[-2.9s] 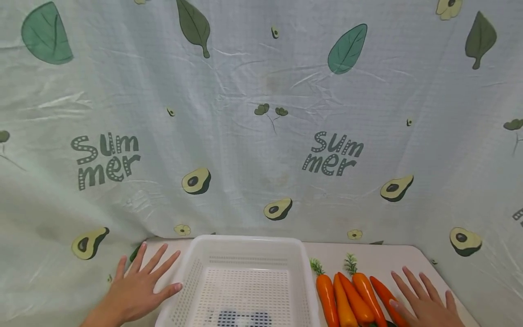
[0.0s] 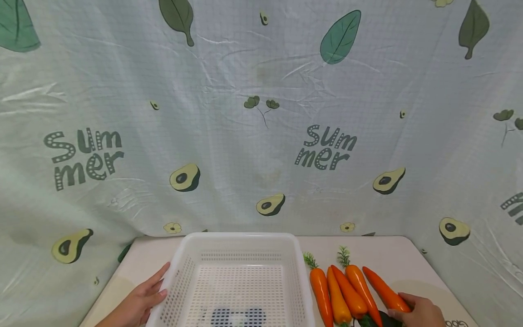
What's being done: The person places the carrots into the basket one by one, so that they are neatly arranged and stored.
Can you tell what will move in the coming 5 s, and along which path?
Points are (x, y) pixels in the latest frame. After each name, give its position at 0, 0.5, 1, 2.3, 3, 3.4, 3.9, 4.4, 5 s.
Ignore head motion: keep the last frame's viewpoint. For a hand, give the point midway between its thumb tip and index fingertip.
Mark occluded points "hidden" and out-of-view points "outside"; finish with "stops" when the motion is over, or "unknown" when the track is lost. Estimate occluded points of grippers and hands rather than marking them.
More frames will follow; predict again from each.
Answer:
orange carrot: hidden hidden (387, 288) (374, 272) (361, 267) (357, 263) (352, 260) (346, 258) (338, 255)

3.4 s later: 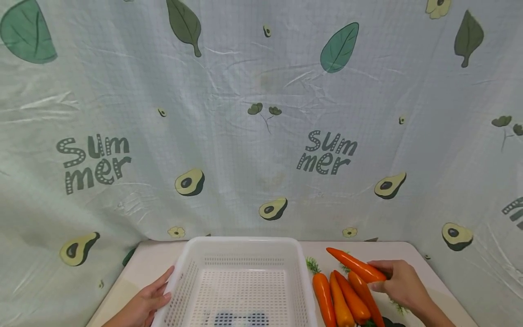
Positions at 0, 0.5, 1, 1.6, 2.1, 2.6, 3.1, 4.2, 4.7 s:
orange carrot: (360, 267) (354, 265) (348, 262) (340, 259) (332, 257) (325, 256) (320, 254) (304, 253) (298, 251)
right hand: (365, 276) (359, 273) (356, 271) (348, 266) (339, 264) (333, 263) (327, 261) (310, 258) (305, 256)

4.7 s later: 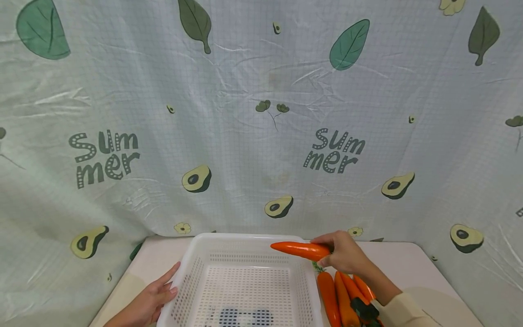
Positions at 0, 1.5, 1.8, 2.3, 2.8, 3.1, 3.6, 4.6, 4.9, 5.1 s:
orange carrot: (303, 250) (283, 246) (280, 246) (275, 247) (269, 248) (265, 249) (261, 250) (255, 250) stops
right hand: (310, 255) (291, 250) (288, 250) (282, 251) (277, 251) (273, 252) (268, 254) (263, 253) stops

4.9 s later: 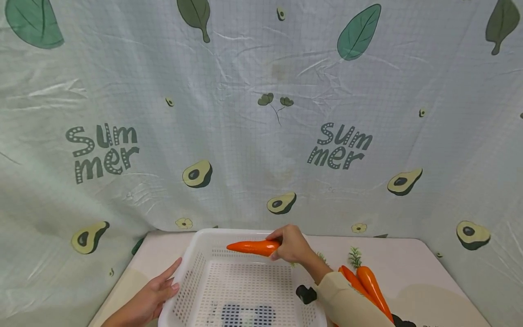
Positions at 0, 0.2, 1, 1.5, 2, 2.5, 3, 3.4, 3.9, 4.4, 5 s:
orange carrot: (256, 248) (255, 249) (255, 252) (254, 254) (253, 254) (253, 255) (253, 257) (255, 258) (254, 261) (255, 262) (253, 268)
right hand: (264, 250) (263, 251) (263, 254) (262, 255) (261, 256) (261, 257) (262, 258) (263, 258) (263, 261) (266, 263) (267, 259)

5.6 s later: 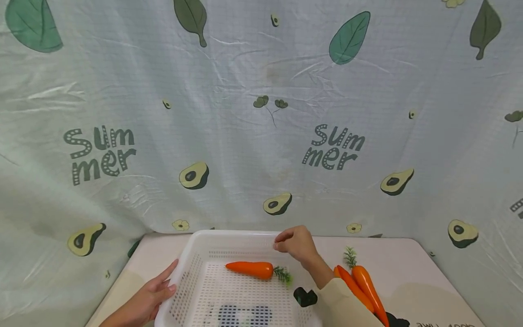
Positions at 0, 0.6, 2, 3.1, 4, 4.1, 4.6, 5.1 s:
orange carrot: (369, 291) (369, 291) (369, 291) (368, 293) (366, 283) (365, 282) (362, 276) (358, 272)
right hand: (271, 245) (300, 244) (360, 275) (365, 292) (364, 283) (363, 282) (359, 273) (355, 269)

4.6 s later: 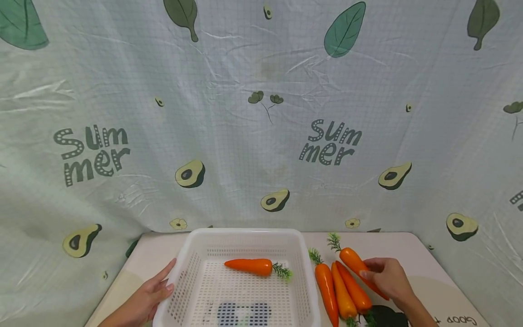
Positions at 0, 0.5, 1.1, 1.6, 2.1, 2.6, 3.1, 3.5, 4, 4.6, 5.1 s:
orange carrot: (360, 270) (357, 266) (350, 262) (342, 258) (333, 255) (323, 253) (313, 251) (305, 248) (297, 247) (281, 247) (270, 248)
right hand: (358, 267) (353, 263) (349, 260) (342, 258) (334, 255) (325, 253) (314, 250) (308, 249) (301, 249) (286, 248) (276, 250)

